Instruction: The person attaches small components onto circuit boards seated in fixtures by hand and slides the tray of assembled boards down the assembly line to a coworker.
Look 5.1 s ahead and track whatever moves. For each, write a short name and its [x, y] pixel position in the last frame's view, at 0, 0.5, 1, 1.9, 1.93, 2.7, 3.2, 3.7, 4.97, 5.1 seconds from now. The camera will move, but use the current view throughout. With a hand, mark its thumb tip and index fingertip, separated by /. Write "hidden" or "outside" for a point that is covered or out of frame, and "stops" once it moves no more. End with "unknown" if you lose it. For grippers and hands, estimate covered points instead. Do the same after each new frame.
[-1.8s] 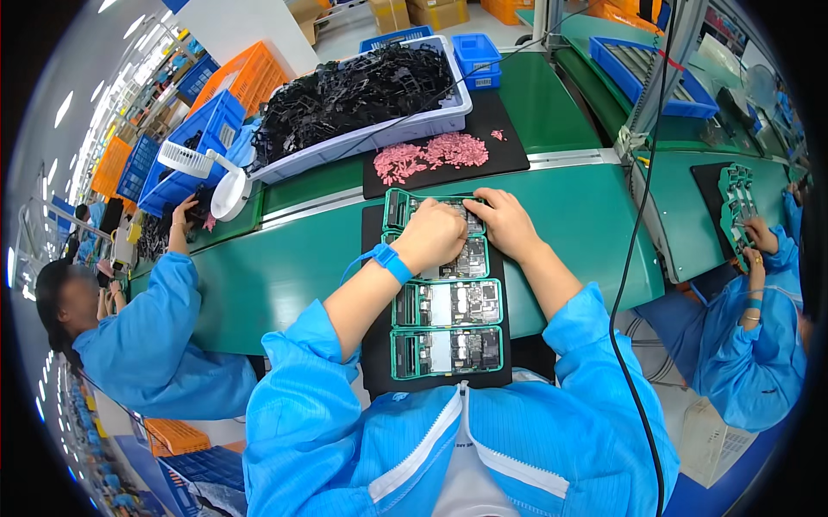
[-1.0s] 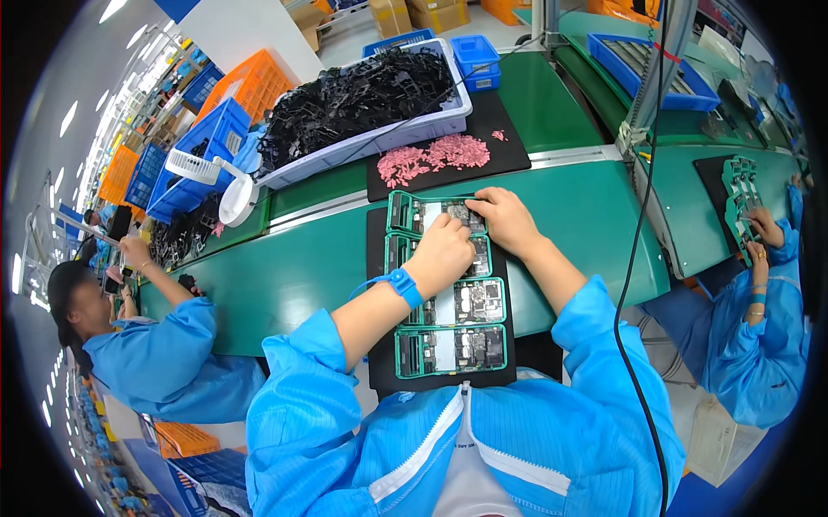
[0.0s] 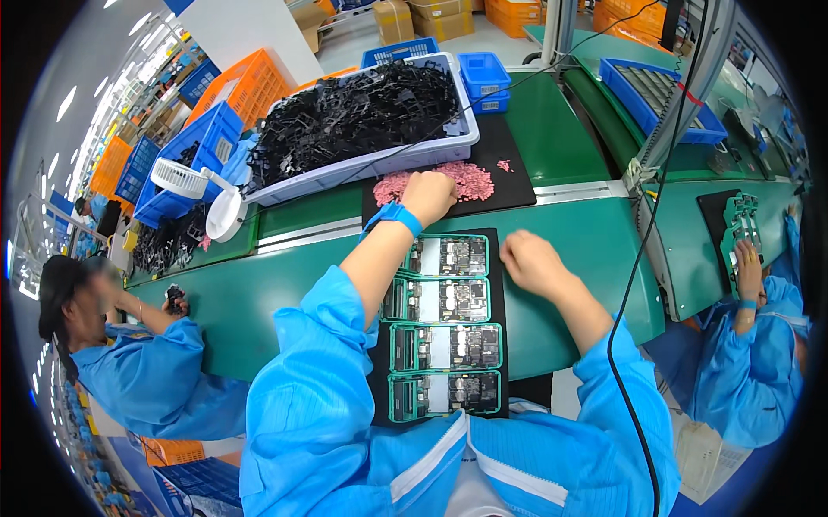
left hand: [452, 201]/[450, 198] [455, 197]/[451, 195] [459, 238]/[457, 235] [417, 218]/[415, 218] [410, 214]/[407, 214] [381, 215]/[382, 217] [409, 213]/[401, 213] [405, 207]/[403, 207] [462, 256]/[458, 255] [463, 256]/[458, 257]
right hand: [507, 255]/[510, 255] [503, 282]/[506, 280] [504, 279]/[506, 277] [503, 255]/[505, 254] [501, 245]/[503, 245] [438, 194]/[436, 193] [440, 194]/[439, 192] [484, 216]/[489, 216] [505, 256]/[503, 254] [506, 256]/[504, 253]

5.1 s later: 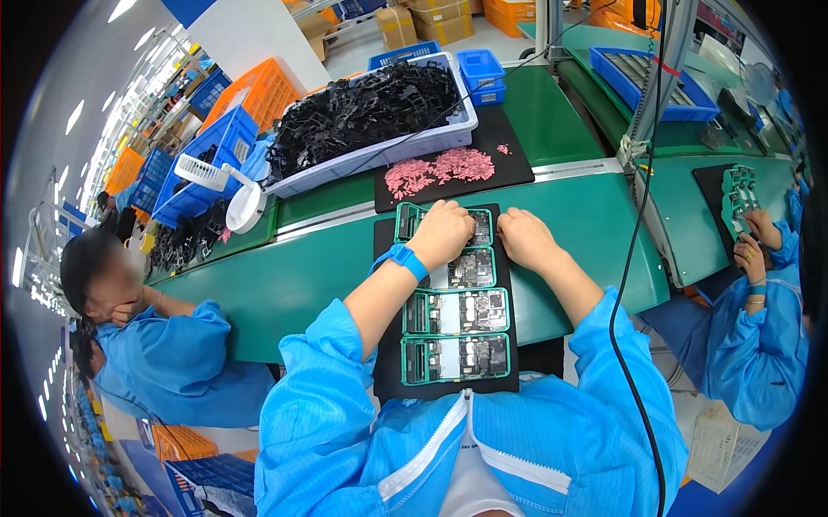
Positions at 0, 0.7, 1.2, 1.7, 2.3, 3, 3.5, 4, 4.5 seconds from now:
black tray with four green circuit-board fixtures: [446, 291] [446, 291] [446, 291] [446, 291] [446, 291] [451, 289] [610, 247] [629, 225] [629, 225]
left hand: [467, 234]/[463, 235] [456, 241]/[468, 237] [432, 226]/[446, 213] [350, 247]/[344, 240] [346, 246]/[340, 240] [345, 243]/[341, 236] [341, 247]/[337, 240] stops
right hand: [507, 233]/[506, 231] [508, 229]/[508, 228] [484, 268]/[485, 265] [484, 272]/[488, 269] [515, 245]/[491, 230] [513, 211]/[508, 208] [692, 256]/[690, 254] [667, 243]/[685, 237] [469, 192]/[467, 187]

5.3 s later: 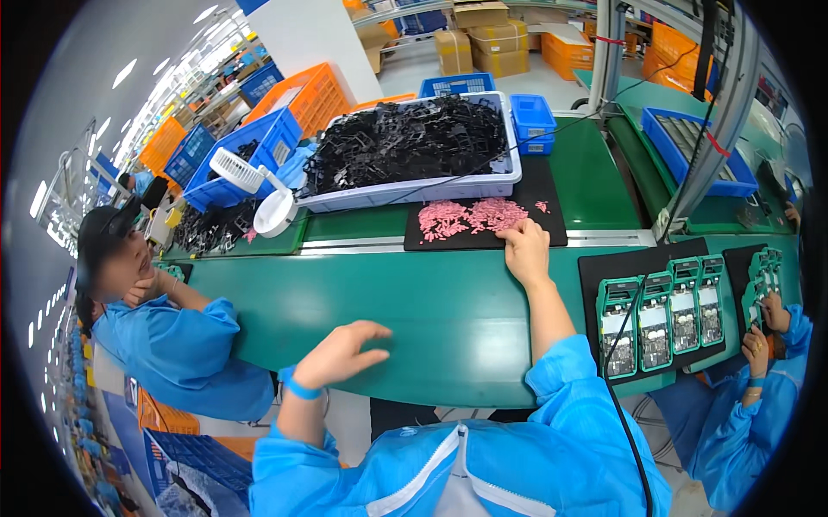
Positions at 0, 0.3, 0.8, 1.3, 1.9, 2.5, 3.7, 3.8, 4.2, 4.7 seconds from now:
left hand: [379, 343]/[378, 325] [442, 429]/[465, 417] unknown
right hand: [506, 240]/[498, 237] [504, 238]/[502, 236] [505, 238]/[503, 234] [503, 240]/[501, 236] [499, 242]/[498, 239] [500, 241]/[503, 239] [481, 256]/[485, 252] [479, 259]/[484, 254] [477, 266]/[482, 262] [472, 259]/[472, 260]

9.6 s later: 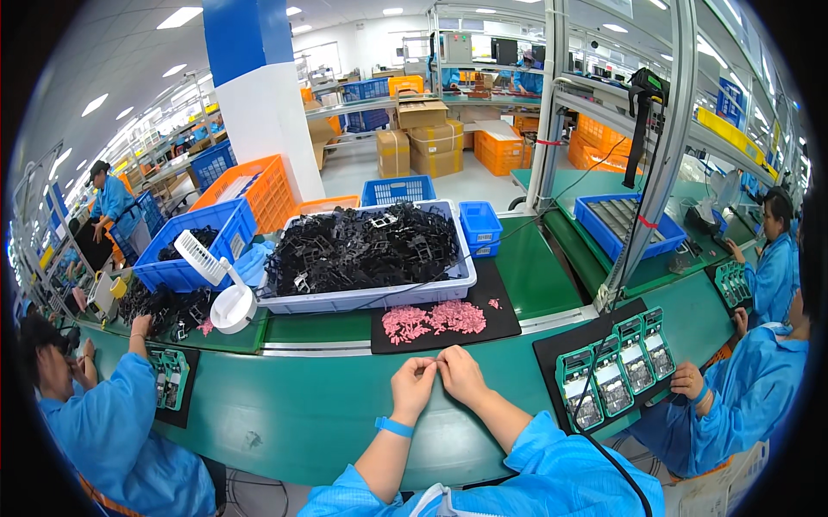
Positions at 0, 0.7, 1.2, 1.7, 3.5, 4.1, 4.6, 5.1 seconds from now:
black tray with four green circuit-board fixtures: [169, 381] [169, 381] [169, 381] [169, 381] [169, 381] [169, 381] [169, 381] [274, 402]
left hand: [432, 364]/[430, 363] [425, 365]/[423, 365] [413, 363]/[412, 365] [417, 363]/[415, 366] [422, 366]/[420, 369] [434, 373]/[432, 373] [330, 413]/[328, 411] [227, 382]/[225, 383]
right hand: [441, 363]/[443, 360] [431, 364]/[432, 361] [421, 366]/[425, 363] [422, 364]/[427, 361] [425, 358]/[428, 356] [439, 352]/[439, 350] [451, 342]/[452, 344] [452, 344]/[452, 346]

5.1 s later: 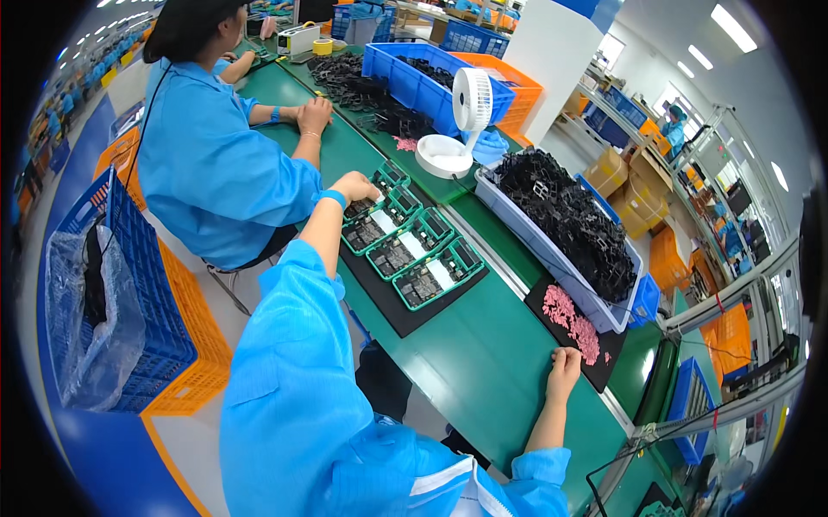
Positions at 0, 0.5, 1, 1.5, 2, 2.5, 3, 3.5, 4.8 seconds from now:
black tray with four green circuit-board fixtures: [404, 251] [443, 326] [480, 388] stops
left hand: [375, 197]/[371, 195] [362, 301]/[359, 302] [412, 447]/[410, 447] [394, 453]/[395, 452] [465, 421]/[470, 418] [521, 377]/[520, 375] [519, 378]/[517, 374] [511, 381]/[510, 379] [562, 326]/[562, 322]
right hand: [561, 349]/[559, 351] [530, 352]/[529, 353] [551, 349]/[552, 349] [550, 356]/[551, 354] [549, 367]/[546, 361] [560, 367]/[562, 358] [557, 367]/[558, 358] [557, 359]/[559, 352] [545, 381]/[546, 382]

